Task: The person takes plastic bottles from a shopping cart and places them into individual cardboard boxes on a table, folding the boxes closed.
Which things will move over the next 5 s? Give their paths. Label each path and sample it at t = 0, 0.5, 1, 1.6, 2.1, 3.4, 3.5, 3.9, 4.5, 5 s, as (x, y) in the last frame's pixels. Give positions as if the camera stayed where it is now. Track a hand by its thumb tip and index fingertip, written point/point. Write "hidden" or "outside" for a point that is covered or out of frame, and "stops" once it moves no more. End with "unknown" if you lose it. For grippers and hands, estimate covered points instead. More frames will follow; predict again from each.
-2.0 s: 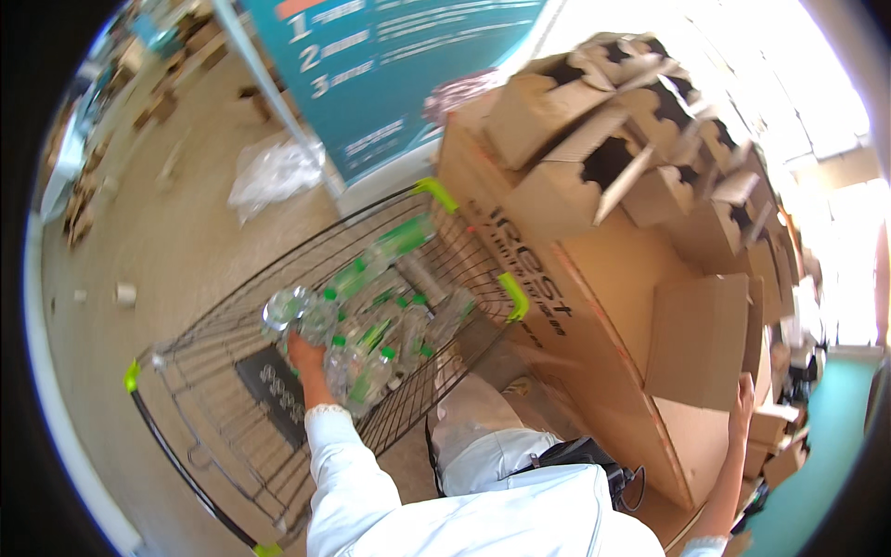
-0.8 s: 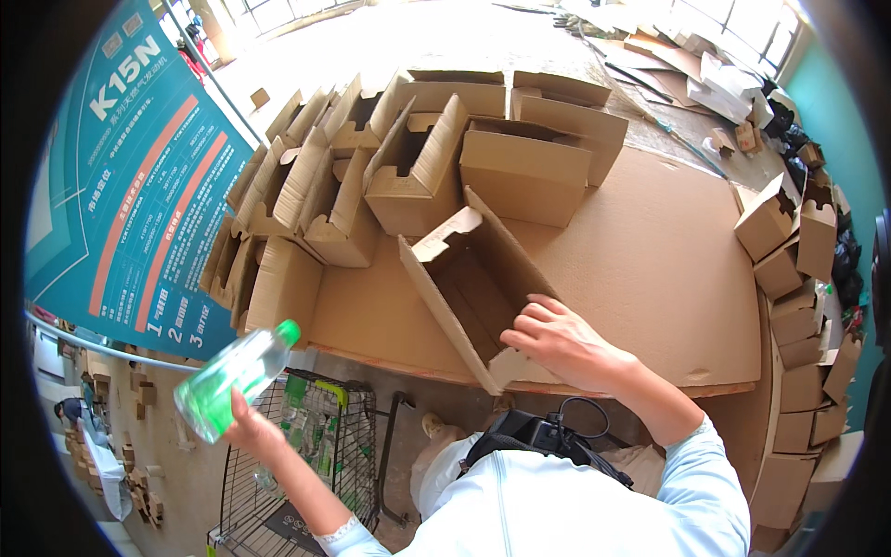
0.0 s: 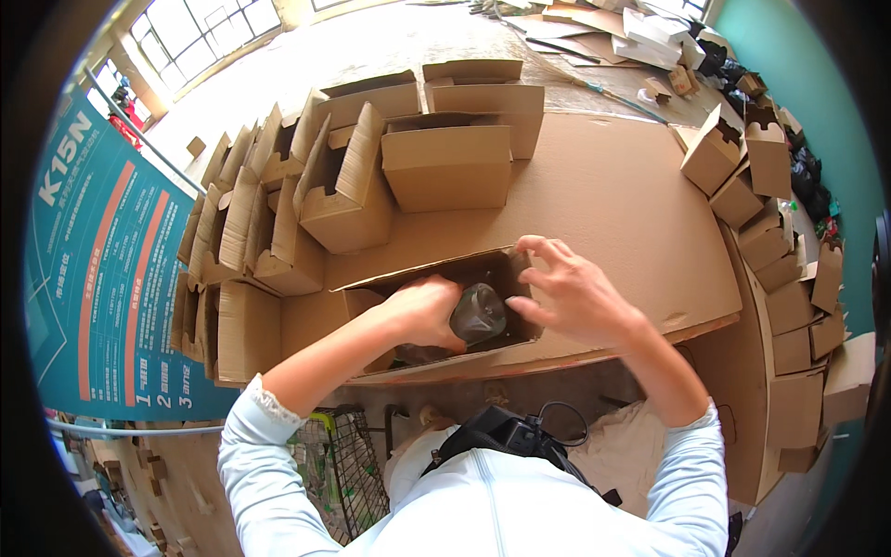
brown cardboard box: (439, 306) (431, 276) (423, 288) (500, 253) (525, 260) (424, 296) (426, 292) (427, 287) stops
clear green-capped plastic bottle: (471, 317) (448, 291) (413, 306) (413, 306) (413, 306) (413, 306) (413, 306) (413, 306) (413, 306) hidden
clear green-capped plastic bottle: (290, 430) (290, 430) (290, 430) (290, 430) (303, 424) (436, 249) (435, 267) (447, 285) (429, 286) hidden
left hand: (456, 352)/(446, 312) (436, 324)/(433, 317) (287, 349)/(283, 310) (310, 465)/(312, 463) (296, 432)/(304, 425) (428, 290)/(423, 233) (410, 306)/(419, 254) (420, 324)/(418, 321) (381, 358)/(372, 330) (378, 296)/(352, 245)
right hand: (524, 305)/(528, 285) (506, 300)/(483, 260) (522, 285)/(501, 244) (577, 244)/(571, 213) (593, 258)/(586, 234) (505, 282)/(499, 246) (505, 283)/(502, 246) (506, 281)/(500, 245) (485, 323)/(480, 264) (474, 261)/(469, 211)

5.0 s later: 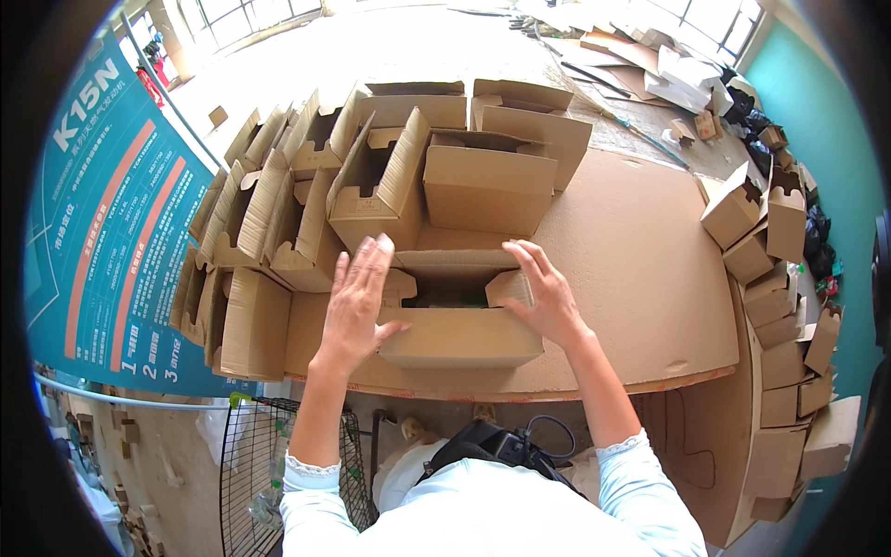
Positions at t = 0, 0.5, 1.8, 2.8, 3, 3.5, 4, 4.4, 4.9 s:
brown cardboard box: (457, 312) (451, 317) (630, 224) (601, 158) (603, 157) (619, 151) stops
brown cardboard box: (785, 220) (785, 220) (785, 220) (785, 220) (785, 220) (788, 219) (766, 217) (546, 356) (459, 341)
left hand: (406, 311)/(389, 256) (390, 371)/(412, 275) (585, 215)/(622, 175) (550, 158)/(565, 111) (561, 163)/(573, 113) (608, 208)/(629, 174) (639, 318)/(684, 249) (474, 398)/(478, 392) (444, 387)/(450, 381)
right hand: (506, 290)/(511, 242) (506, 371)/(493, 284) (658, 263)/(668, 212) (666, 172)/(671, 137) (762, 184)/(774, 164) (772, 230)/(768, 232) (744, 299)/(738, 276) (579, 381)/(553, 359) (554, 351)/(534, 325)

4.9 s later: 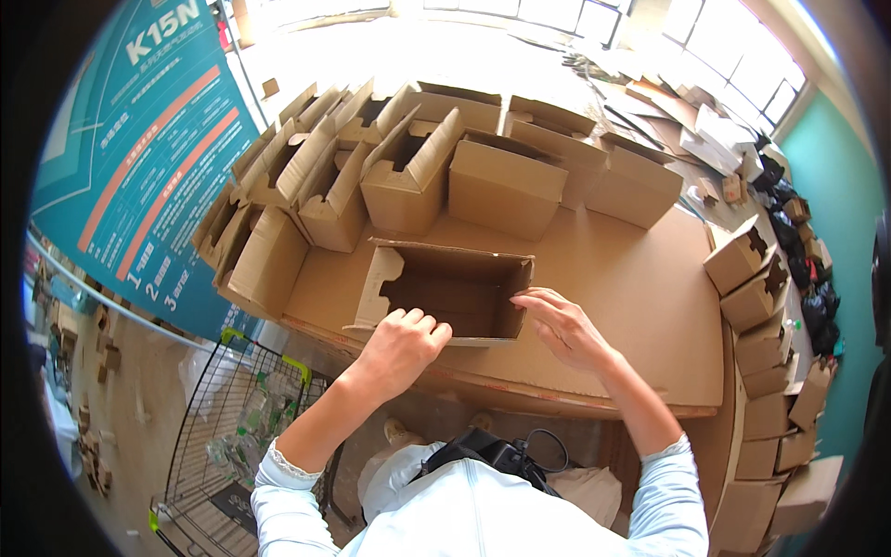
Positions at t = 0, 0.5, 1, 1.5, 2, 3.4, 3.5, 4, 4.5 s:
brown cardboard box: (445, 295) (425, 298) (452, 295) (461, 305) (426, 301) (438, 312) (436, 311) (469, 312) (464, 318)
clear green-capped plastic bottle: hidden hidden (294, 446) (295, 445) (199, 397) hidden hidden hidden hidden
left hand: (424, 344)/(431, 338) (311, 372)/(300, 355) (295, 458)/(283, 450) (311, 456)/(292, 453) (188, 395)/(201, 384) (369, 295)/(398, 257) (237, 304)/(251, 270) (332, 473)/(326, 468) (335, 490)/(320, 472)
right hand: (531, 330)/(516, 300) (504, 343)/(504, 324) (536, 338)/(536, 321) (535, 362)/(537, 345) (494, 363)/(495, 350) (508, 348)/(521, 339) (518, 346)/(535, 337) (573, 340)/(568, 316) (557, 353)/(565, 340)

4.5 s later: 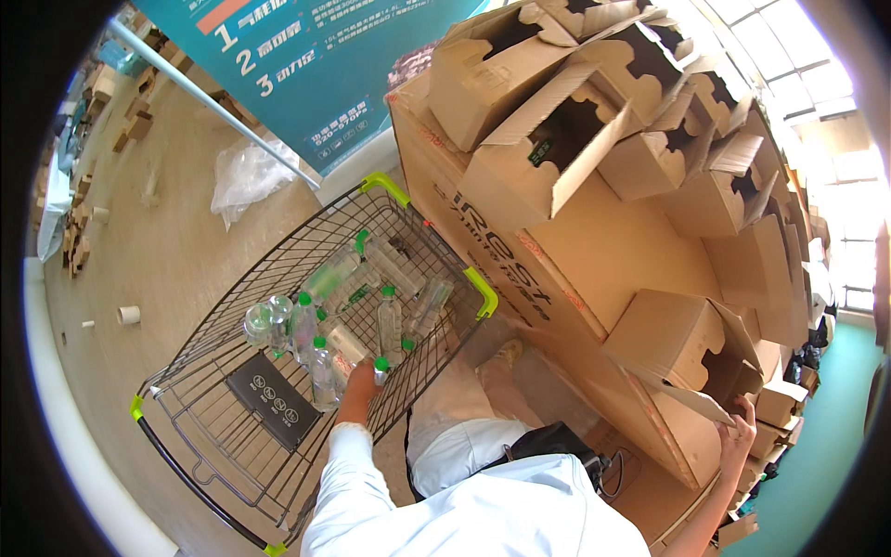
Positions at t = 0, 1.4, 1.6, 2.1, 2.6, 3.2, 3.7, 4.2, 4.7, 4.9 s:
brown cardboard box: (685, 352) (732, 380) (732, 380) (749, 380) (711, 357) (700, 350) (727, 374) (759, 328) (754, 320) (754, 318)
clear green-capped plastic bottle: (370, 379) (708, 374) (692, 347) (750, 381) hidden hidden hidden hidden hidden hidden
left hand: (382, 389)/(370, 360) (669, 369)/(687, 334) (659, 339)/(671, 317) (742, 392)/(752, 348) (688, 333)/(717, 297) (644, 345)/(715, 292) (698, 366)/(746, 331) (744, 305)/(775, 292) (737, 295)/(775, 287) (736, 296)/(774, 282)
right hand: (717, 426)/(727, 422) (693, 414)/(706, 414) (694, 414)/(707, 414) (708, 411)/(742, 397) (715, 367)/(736, 350) (670, 387)/(719, 346) (695, 398)/(738, 371) (744, 346)/(770, 328) (772, 426)/(784, 427) (752, 438)/(768, 435)

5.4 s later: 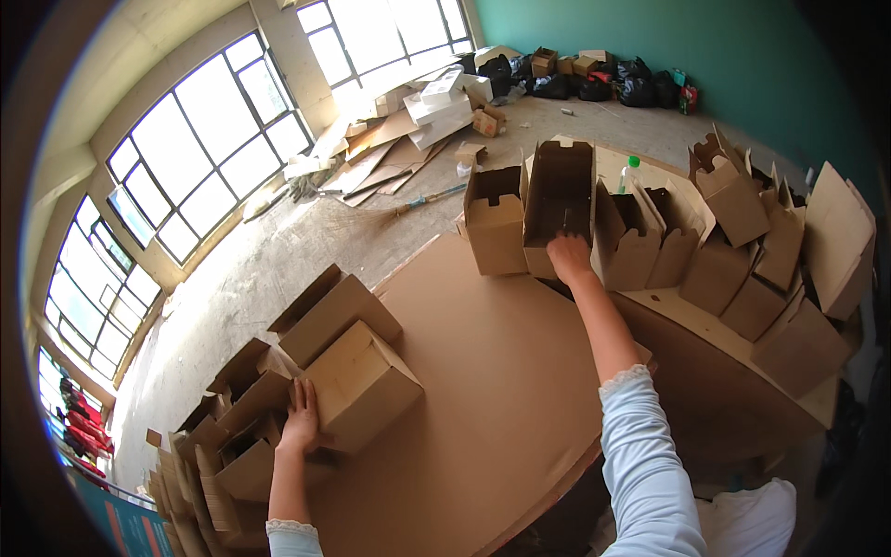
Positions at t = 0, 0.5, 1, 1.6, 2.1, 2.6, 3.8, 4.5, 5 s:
brown cardboard box: (560, 209) (506, 384) outside (359, 502) (371, 454) (359, 518) outside outside (351, 542)
left hand: (328, 444)/(305, 379) (340, 450)/(294, 392) outside outside outside outside outside unknown
right hand: (558, 254)/(557, 254) (540, 462)/(524, 443) outside/(366, 553) (396, 484)/(369, 490) (426, 467)/(410, 451) (396, 527)/(390, 520) outside outside (404, 553)/(383, 544)

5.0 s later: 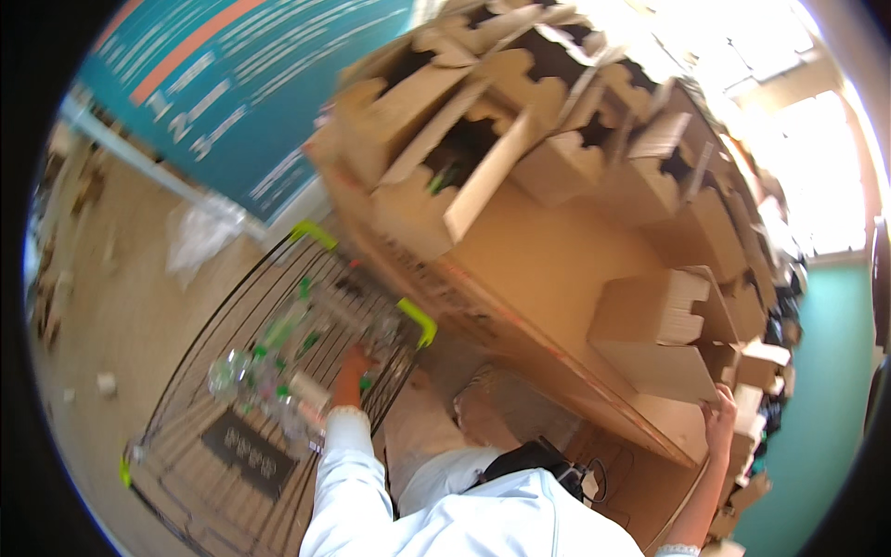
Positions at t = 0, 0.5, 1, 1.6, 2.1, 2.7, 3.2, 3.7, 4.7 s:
brown cardboard box: (664, 334) (674, 337) (700, 342) (705, 344) (711, 353) (681, 337) (662, 325) (682, 337) (703, 335)
clear green-capped plastic bottle: (380, 345) (354, 360) (328, 428) (673, 344) (704, 373) hidden hidden hidden hidden
left hand: (376, 361)/(360, 344) (360, 369)/(339, 347) (312, 435)/(269, 357) (670, 355)/(672, 324) (714, 353)/(712, 328) (659, 316)/(695, 276) (616, 336)/(677, 273) (646, 347)/(700, 302) (683, 333)/(724, 303)
right hand: (703, 402)/(712, 388) (692, 409)/(699, 404) (683, 397)/(694, 388) (686, 393)/(693, 396) (706, 409)/(729, 396) (693, 358)/(724, 341) (651, 382)/(688, 330) (671, 386)/(704, 346) (751, 482)/(762, 473)

